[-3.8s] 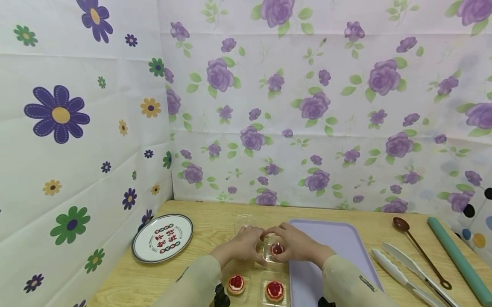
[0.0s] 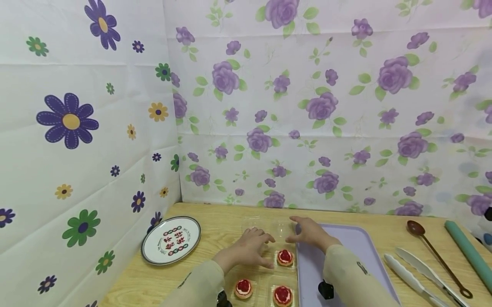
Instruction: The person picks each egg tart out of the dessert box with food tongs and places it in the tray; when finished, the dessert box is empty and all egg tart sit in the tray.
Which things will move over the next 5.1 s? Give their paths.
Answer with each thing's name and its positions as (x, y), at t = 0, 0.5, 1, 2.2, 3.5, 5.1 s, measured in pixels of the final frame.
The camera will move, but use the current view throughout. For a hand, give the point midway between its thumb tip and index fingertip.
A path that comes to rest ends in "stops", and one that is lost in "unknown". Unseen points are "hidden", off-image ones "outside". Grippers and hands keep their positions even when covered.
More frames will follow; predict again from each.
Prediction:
white-tipped metal food tongs: (425, 281) (425, 281) (425, 281) (425, 281) (425, 281) (407, 268)
left hand: (271, 251) (270, 247) (265, 239) (262, 279) (269, 286) unknown
right hand: (284, 226) (285, 219) (290, 220) (368, 263) (430, 281) (442, 296)

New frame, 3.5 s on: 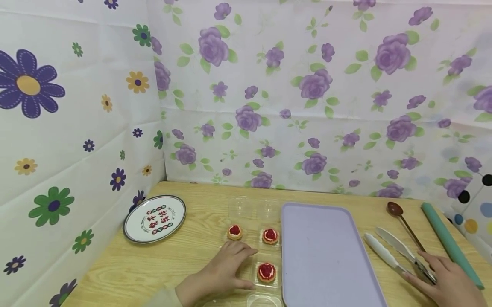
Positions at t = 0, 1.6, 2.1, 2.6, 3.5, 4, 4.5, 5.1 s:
white-tipped metal food tongs: (403, 256) (395, 253) (397, 247) (388, 243) (363, 255) (329, 267) (303, 268) (292, 267)
right hand: (404, 259) (413, 272) (413, 259) (405, 253) (354, 255) (325, 262) (309, 264) (304, 267)

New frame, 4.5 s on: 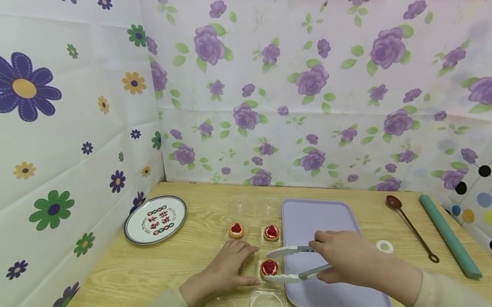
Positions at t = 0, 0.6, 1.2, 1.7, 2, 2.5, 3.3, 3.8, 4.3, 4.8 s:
white-tipped metal food tongs: (306, 263) (298, 262) (297, 263) (304, 253) (317, 249) (344, 250) (369, 270) (369, 277) (373, 281) (377, 282)
egg tart with red topping: (269, 269) (269, 269) (269, 268) (271, 254) (279, 247) (302, 241) (329, 260) (330, 269) (332, 276) (332, 276)
right hand: (310, 259) (306, 262) (305, 263) (309, 254) (321, 251) (349, 252) (374, 273) (375, 281) (381, 284) (385, 285)

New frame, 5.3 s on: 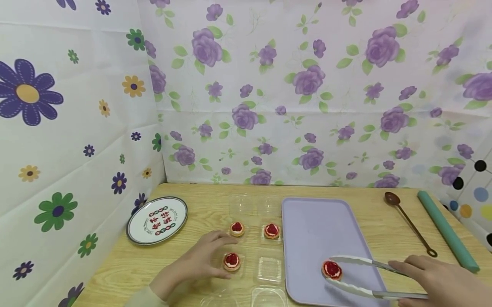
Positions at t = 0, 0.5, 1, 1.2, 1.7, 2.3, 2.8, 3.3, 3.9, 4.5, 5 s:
white-tipped metal food tongs: (377, 279) (367, 260) (322, 249) (308, 250) (282, 253) (266, 255) (259, 254) (256, 253) (256, 252) (255, 252) (263, 251)
right hand: (387, 280) (374, 262) (326, 248) (312, 248) (286, 250) (271, 251) (266, 251) (265, 251) (263, 250) (263, 252) (269, 249)

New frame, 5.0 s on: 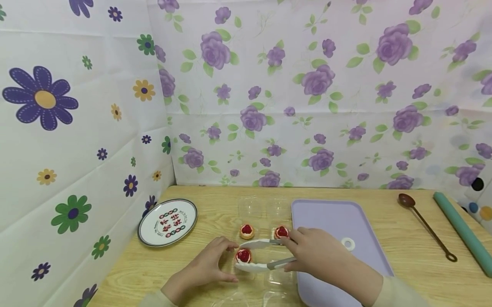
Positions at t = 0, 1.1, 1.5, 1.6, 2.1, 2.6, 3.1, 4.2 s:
white-tipped metal food tongs: (274, 254) (328, 252) (345, 265) (349, 268) (359, 279) (359, 281) (356, 284) (365, 273)
egg tart with red topping: (244, 257) (287, 241) (305, 253) (309, 255) (318, 264) (318, 270) (318, 277) (318, 277)
right hand: (280, 252) (334, 258) (354, 271) (358, 274) (368, 283) (373, 287) (369, 293) (374, 278)

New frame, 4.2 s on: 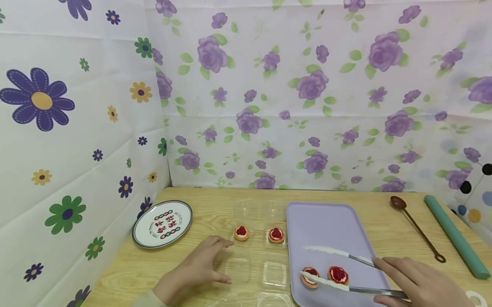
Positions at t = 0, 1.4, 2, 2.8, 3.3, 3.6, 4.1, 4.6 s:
white-tipped metal food tongs: (355, 273) (325, 227) (311, 224) (301, 223) (299, 223) (297, 223) (301, 224) (297, 223)
left hand: (231, 258) (251, 227) (263, 227) (267, 230) stops
right hand: (364, 277) (330, 225) (317, 223) (309, 225) (305, 224) stops

